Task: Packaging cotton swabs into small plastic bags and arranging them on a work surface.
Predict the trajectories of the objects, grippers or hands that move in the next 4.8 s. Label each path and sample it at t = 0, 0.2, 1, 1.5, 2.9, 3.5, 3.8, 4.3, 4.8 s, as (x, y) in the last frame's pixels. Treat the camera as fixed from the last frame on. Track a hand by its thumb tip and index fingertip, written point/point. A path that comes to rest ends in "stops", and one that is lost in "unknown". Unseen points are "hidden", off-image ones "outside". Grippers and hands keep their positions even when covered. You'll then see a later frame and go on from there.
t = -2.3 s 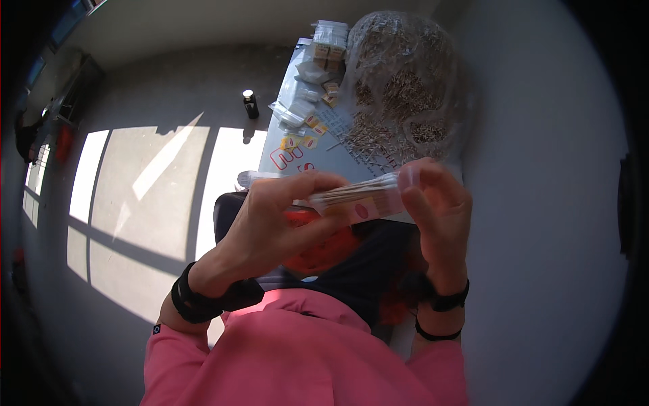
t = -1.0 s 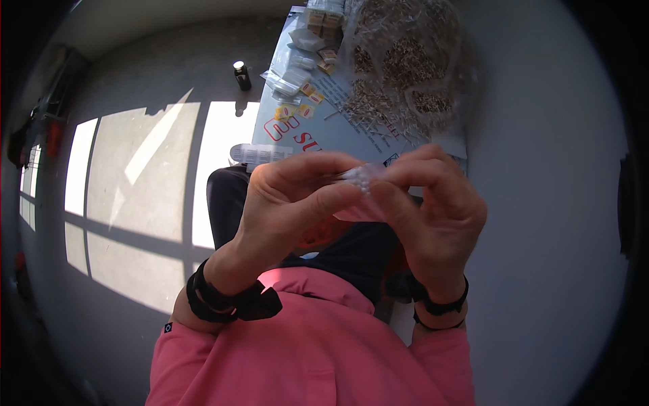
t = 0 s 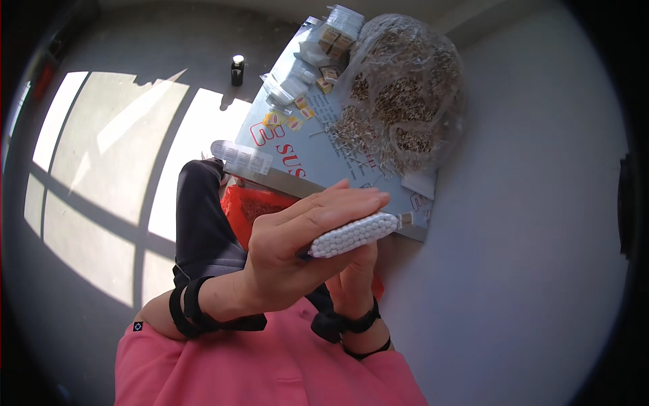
labeled bag of cotton swabs: (353, 234) (355, 234) (346, 243) (357, 236) (345, 218) (319, 205) (315, 215) (318, 241) (311, 234)
left hand: (359, 247)/(376, 202) (357, 248)/(376, 205) (350, 256)/(370, 214) (347, 254)/(365, 205) (333, 232)/(321, 176) (319, 218)/(325, 193) (315, 231)/(324, 198) (313, 249)/(328, 217) (311, 244)/(325, 213)
right hand: (359, 223)/(348, 196) (350, 221)/(341, 196) (361, 229)/(338, 201) (370, 236)/(334, 199) (356, 220)/(345, 217) (384, 202)/(352, 180) (358, 218)/(359, 187) (319, 248)/(338, 224) (314, 248)/(342, 204)

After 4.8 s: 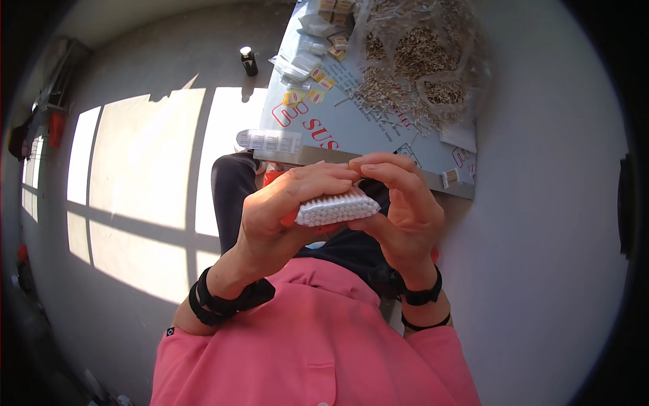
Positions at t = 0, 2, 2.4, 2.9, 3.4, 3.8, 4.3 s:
labeled bag of cotton swabs: (338, 208) (365, 179) (373, 193) (383, 212) (383, 230) (384, 224) (381, 210)
left hand: (342, 219)/(348, 182) (352, 195)/(361, 165) (360, 205)/(374, 175) (366, 213)/(390, 193) (373, 234)/(388, 208) (375, 237)/(391, 205) (367, 226)/(381, 200)
right hand: (344, 223)/(365, 169) (415, 206)/(418, 173) (393, 223)/(417, 186) (384, 222)/(405, 202) (390, 231)/(407, 219) (380, 231)/(405, 208) (377, 226)/(397, 196)

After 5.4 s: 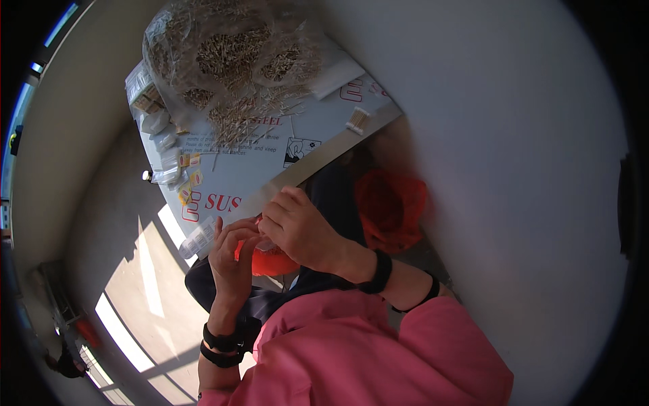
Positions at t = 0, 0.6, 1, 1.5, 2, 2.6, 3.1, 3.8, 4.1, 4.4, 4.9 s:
labeled bag of cotton swabs: (266, 242) (347, 143) (349, 130) (349, 133) (357, 143) (358, 148) (358, 151) (334, 149) (332, 150) (329, 147) (334, 170)
left hand: (254, 237)/(254, 235) (339, 155)/(337, 146) (343, 139)/(339, 131) (341, 141)/(333, 131) (351, 154)/(344, 141) (352, 161)/(334, 147) (354, 167)/(339, 155) (333, 168)/(335, 156) (328, 166)/(334, 152) (334, 168)/(335, 153) (343, 186)/(339, 151)
right hand: (268, 234)/(268, 228) (358, 126)/(360, 129) (360, 116)/(359, 120) (360, 114)/(357, 115) (359, 126)/(359, 125) (360, 131)/(362, 130) (368, 125)/(362, 127) (346, 168)/(353, 149) (350, 165)/(354, 156) (353, 168)/(358, 159) (357, 181)/(370, 163)

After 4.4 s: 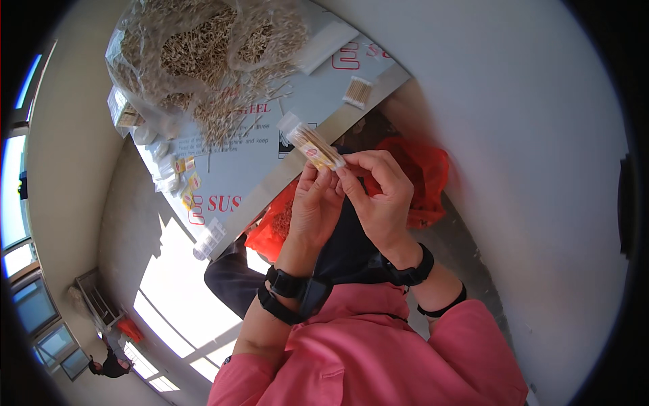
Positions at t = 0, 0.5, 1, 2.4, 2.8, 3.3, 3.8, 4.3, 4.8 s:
labeled bag of cotton swabs: (313, 145) (308, 192) (290, 223) (285, 284) (281, 290) (276, 283) (269, 282) (270, 270) (263, 276)
left hand: (323, 169)/(325, 146) (323, 208)/(317, 160) (267, 269)/(249, 171) (249, 299)/(242, 290) (248, 306)/(228, 284) (250, 300)/(234, 269) (232, 299)/(222, 258) (230, 271)/(229, 237) (221, 278)/(220, 233)
right hand: (343, 170)/(348, 159) (339, 202)/(354, 178) (330, 226)/(350, 202) (313, 279)/(333, 265) (314, 278)/(320, 269) (302, 282)/(312, 259) (297, 284)/(307, 255) (295, 273)/(299, 250) (295, 282)/(302, 253)

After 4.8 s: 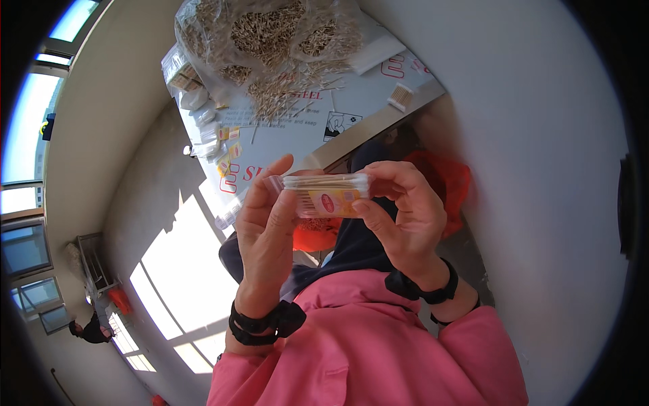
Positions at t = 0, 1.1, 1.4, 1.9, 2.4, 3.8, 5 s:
labeled bag of cotton swabs: (323, 196) (322, 233) (332, 240) (330, 230) (318, 185) (320, 148) (317, 151)
left hand: (280, 192)/(286, 157) (301, 242)/(299, 203) (306, 246)/(306, 212) (303, 241)/(303, 206) (307, 204)/(280, 160) (322, 158)/(316, 142) (321, 160)/(313, 145)
right hand: (353, 204)/(368, 171) (312, 253)/(315, 210) (306, 259)/(310, 229) (307, 255)/(313, 212) (337, 195)/(338, 159) (329, 151)/(326, 140) (328, 154)/(327, 144)

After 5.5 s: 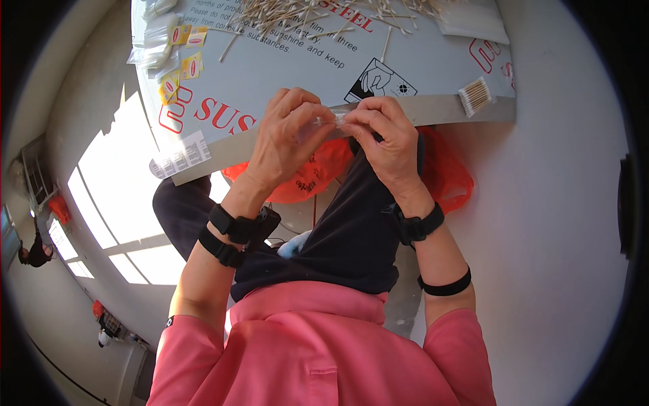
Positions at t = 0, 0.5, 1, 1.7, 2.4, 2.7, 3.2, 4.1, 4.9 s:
labeled bag of cotton swabs: (336, 120) (339, 114) (381, 100) (485, 96) stops
small empty clear plastic bag: hidden hidden hidden hidden hidden hidden hidden (135, 57) (198, 29)
left hand: (325, 126)/(327, 115) (330, 119)/(329, 112) (361, 119)/(362, 93) (345, 178)/(353, 165) (431, 97)/(428, 71) (459, 107)/(456, 79) (334, 171)/(336, 152) (188, 205)/(189, 200) (191, 194)/(191, 194)
right hand: (347, 127)/(354, 118) (349, 119)/(356, 114) (406, 105)/(414, 102) (500, 96)/(501, 94) (483, 121)/(483, 117) (484, 109)/(483, 106) (415, 73)/(414, 74) (140, 60)/(142, 54) (215, 29)/(215, 43)

